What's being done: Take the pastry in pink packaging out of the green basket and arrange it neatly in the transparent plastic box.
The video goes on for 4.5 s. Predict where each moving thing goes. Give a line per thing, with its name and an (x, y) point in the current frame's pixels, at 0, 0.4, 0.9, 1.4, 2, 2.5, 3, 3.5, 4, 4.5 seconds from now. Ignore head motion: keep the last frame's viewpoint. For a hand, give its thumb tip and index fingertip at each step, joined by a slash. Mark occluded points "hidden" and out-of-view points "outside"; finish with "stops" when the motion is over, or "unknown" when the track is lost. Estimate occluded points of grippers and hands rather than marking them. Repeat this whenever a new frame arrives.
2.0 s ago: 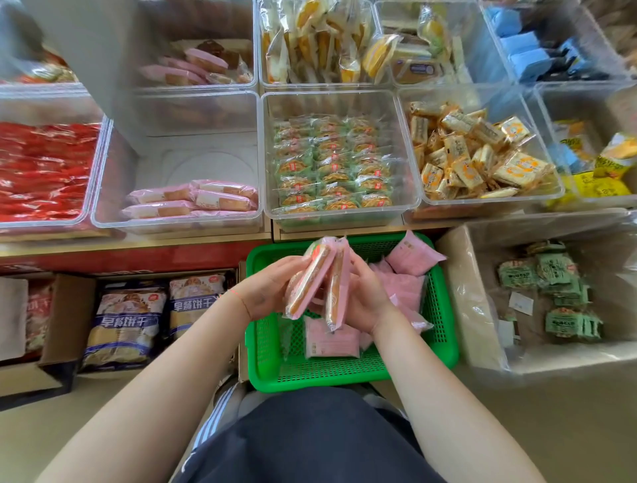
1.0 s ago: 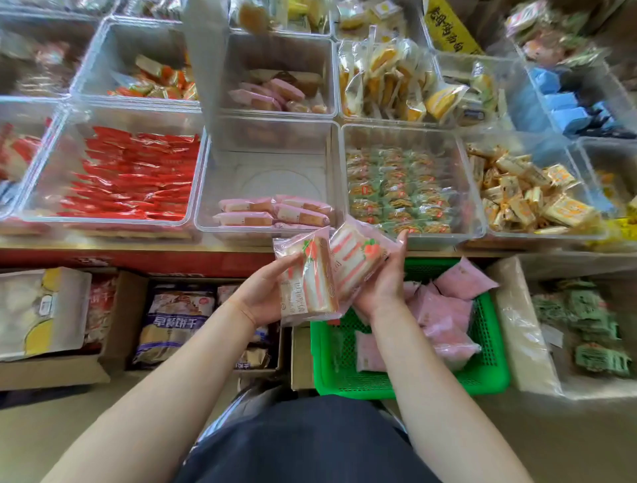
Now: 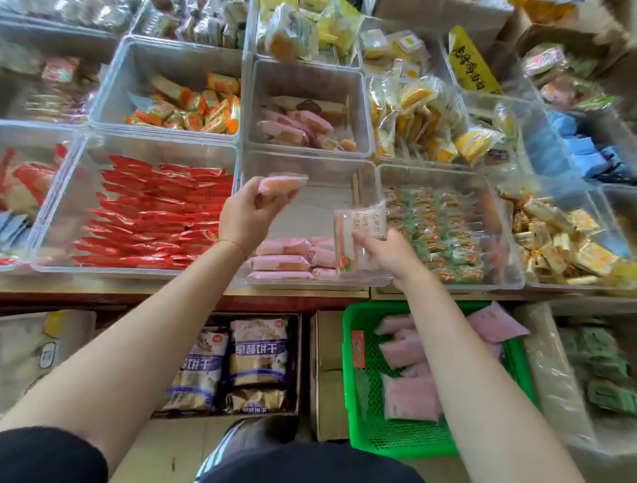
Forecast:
pink wrapped pastry: (282, 184) (291, 235) (288, 236) (278, 229) (287, 233) stops
pink wrapped pastry: (360, 239) (329, 205) (329, 235) (328, 237) (332, 233) stops
pink wrapped pastry: (402, 352) (402, 352) (402, 352) (402, 352) (402, 352) (402, 352) (409, 346) (407, 369) (396, 375) (386, 356)
left hand: (284, 192)/(275, 195) (304, 238)/(291, 233) (301, 231)/(293, 232) (306, 240)/(306, 224) (318, 235)/(324, 227) (408, 281)/(397, 292) (401, 344)/(394, 339) (395, 366)/(395, 368) (396, 375)/(391, 374) (384, 336)/(393, 341)
right hand: (352, 230)/(356, 230) (337, 210)/(326, 194) (304, 215)/(309, 238) (314, 224)/(315, 235) (342, 258)/(336, 248) (432, 289)/(429, 290) (441, 340)/(433, 318) (436, 347)/(437, 340) (436, 352)/(437, 349) (409, 344)/(406, 347)

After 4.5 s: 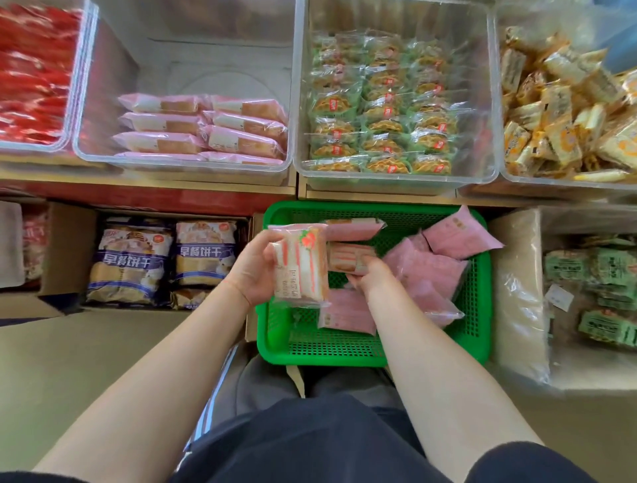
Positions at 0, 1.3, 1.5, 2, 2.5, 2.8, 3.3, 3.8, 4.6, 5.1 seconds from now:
pink wrapped pastry: (300, 264) (84, 9) (160, 47) (172, 85) (170, 88) (161, 83) stops
pink wrapped pastry: (349, 258) (250, 98) (256, 97) (227, 33) (256, 100) (240, 86) stops
pink wrapped pastry: (346, 312) (346, 312) (346, 312) (346, 312) (346, 312) (346, 312) (346, 312) (346, 312) (306, 253) (294, 264)
left hand: (290, 240)/(304, 247) (93, 36)/(78, 6) (140, 43)/(164, 33) (184, 95)/(180, 91) (186, 97)/(182, 87) (179, 78)/(180, 85) (296, 261)/(297, 269) (306, 280)/(307, 289) (322, 247)/(325, 248) (304, 263)/(303, 258)
right hand: (354, 256)/(354, 259) (209, 77)/(203, 76) (213, 81)/(220, 77) (205, 22)/(197, 0) (219, 92)/(232, 85) (236, 72)/(228, 70) (333, 278)/(335, 278) (362, 305)/(353, 285) (354, 239)/(344, 247) (345, 233)/(348, 226)

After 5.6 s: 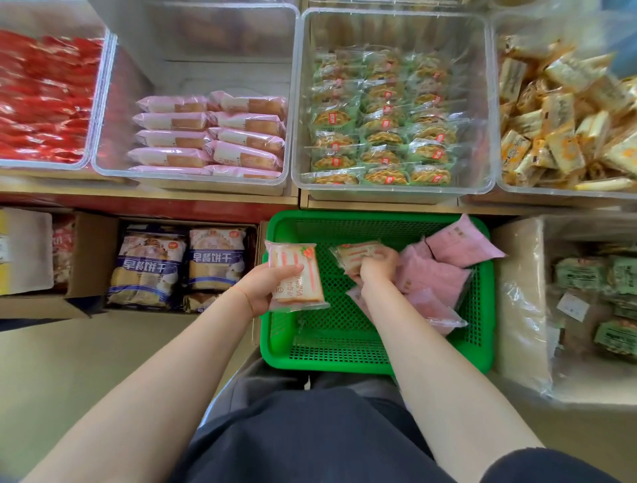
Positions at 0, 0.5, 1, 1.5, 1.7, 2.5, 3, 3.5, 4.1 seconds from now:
pink wrapped pastry: (296, 276) (224, 247) (107, 158) (170, 64) (197, 93) (178, 86) stops
pink wrapped pastry: (359, 257) (327, 255) (192, 159) (239, 66) (249, 91) (249, 85) stops
pink wrapped pastry: hidden hidden hidden hidden hidden (320, 256) (402, 277) (434, 287) (397, 297)
left hand: (301, 273)/(303, 271) (223, 241)/(242, 242) (93, 147)/(117, 149) (155, 72)/(172, 60) (193, 92)/(199, 85) (223, 153)/(222, 164) (334, 253)/(339, 258) (394, 277)/(387, 280) (395, 287)/(392, 287)
right hand: (366, 261)/(372, 248) (320, 271)/(321, 246) (165, 152)/(160, 144) (240, 67)/(228, 53) (251, 89)/(245, 85) (246, 183)/(241, 178) (379, 295)/(387, 273) (430, 288)/(439, 289) (424, 307)/(429, 291)

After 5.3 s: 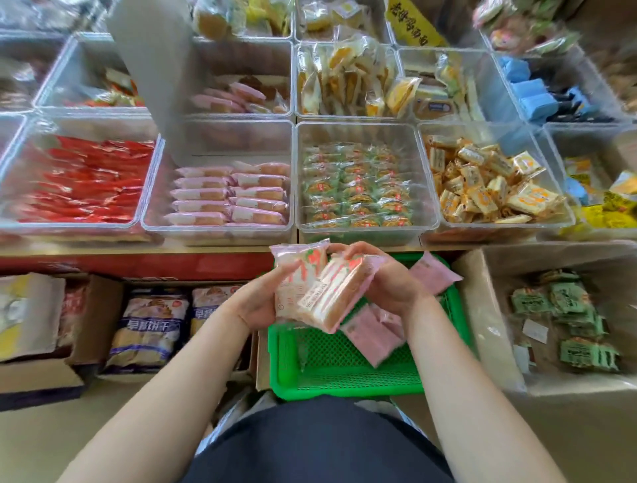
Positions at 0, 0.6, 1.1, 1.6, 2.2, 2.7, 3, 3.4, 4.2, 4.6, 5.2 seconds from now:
pink wrapped pastry: (298, 276) (131, 240) (155, 190) (197, 138) (214, 159) stops
pink wrapped pastry: (338, 291) (202, 266) (240, 202) (247, 175) (247, 131) (256, 160) stops
pink wrapped pastry: (371, 336) (371, 336) (371, 336) (371, 336) (371, 336) (371, 336) (371, 336) (371, 336) (346, 339) (339, 340) (333, 335)
pink wrapped pastry: hidden (399, 308) (399, 308) (399, 308) (399, 308) (399, 308) (399, 308) (399, 308) (399, 308) (399, 308) (388, 322)
left hand: (309, 263)/(319, 276) (154, 259)/(177, 247) (169, 191)/(165, 191) (194, 148)/(196, 141) (210, 161)/(214, 155) (213, 165)/(217, 157) (206, 158)/(215, 163) (260, 253)/(269, 260) (331, 334)/(333, 336) (347, 327)/(321, 327) (341, 337)/(334, 332)
right hand: (341, 266)/(341, 259) (222, 213)/(216, 233) (242, 191)/(245, 191) (244, 181)/(244, 175) (261, 135)/(249, 123) (247, 165)/(254, 158) (239, 160)/(233, 159) (304, 259)/(294, 259) (353, 352)/(362, 359) (339, 339)/(344, 343) (382, 335)/(396, 319)

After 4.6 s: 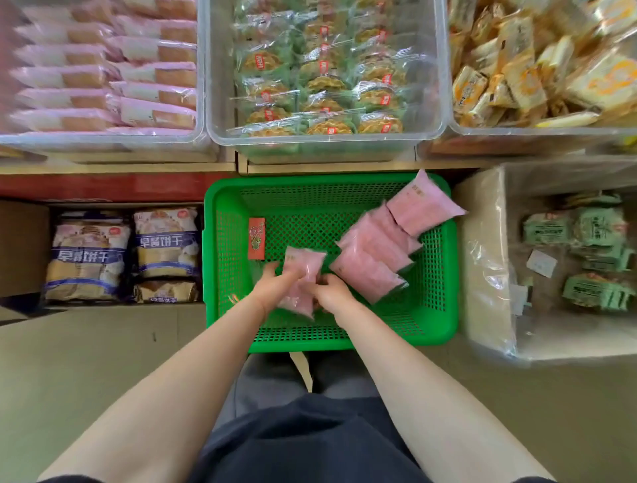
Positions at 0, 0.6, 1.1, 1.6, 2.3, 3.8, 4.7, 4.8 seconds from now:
pink wrapped pastry: (302, 281) (294, 275) (288, 278) (186, 208) outside outside outside outside
pink wrapped pastry: (367, 274) (358, 268) (344, 265) (189, 208) (6, 167) outside outside outside
left hand: (307, 270)/(282, 264) (301, 280)/(295, 271) (288, 271)/(289, 272) (179, 187)/(236, 191) outside outside outside outside
right hand: (298, 283)/(307, 285) (353, 276)/(373, 258) (346, 259)/(351, 263) (254, 216)/(224, 207) (24, 159)/(50, 153) outside outside outside

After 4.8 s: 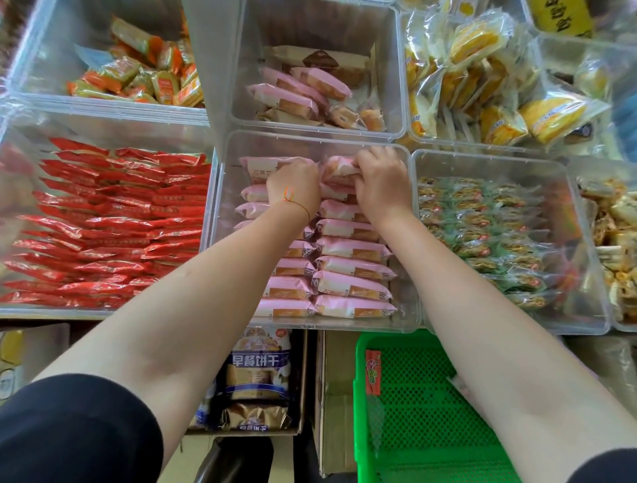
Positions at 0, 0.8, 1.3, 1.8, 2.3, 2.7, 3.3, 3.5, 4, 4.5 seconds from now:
pair of pink wrapped pastries: (498, 381) (498, 381) (498, 381) (498, 381) (498, 381) (487, 382) (457, 393) (438, 402) (441, 398) (422, 414)
pink wrapped pastry: (549, 365) (549, 365) (549, 365) (549, 365) (549, 365) (549, 365) (549, 365) (549, 365) (536, 371) (485, 410)
left hand: (304, 180)/(304, 172) (304, 192)/(297, 164) (307, 202)/(300, 168) (298, 238)/(293, 226) (408, 378)/(406, 375) (451, 405)/(462, 413) (480, 399)/(454, 399) (477, 396)/(435, 389) (462, 396)/(430, 385) (455, 412)/(449, 402)
right hand: (367, 171)/(362, 170) (331, 190)/(335, 167) (320, 202)/(333, 170) (327, 222)/(330, 199) (460, 381)/(448, 381) (510, 413)/(526, 383) (471, 405)/(484, 391) (471, 413)/(466, 401) (529, 371)/(551, 346) (474, 443)/(471, 399)

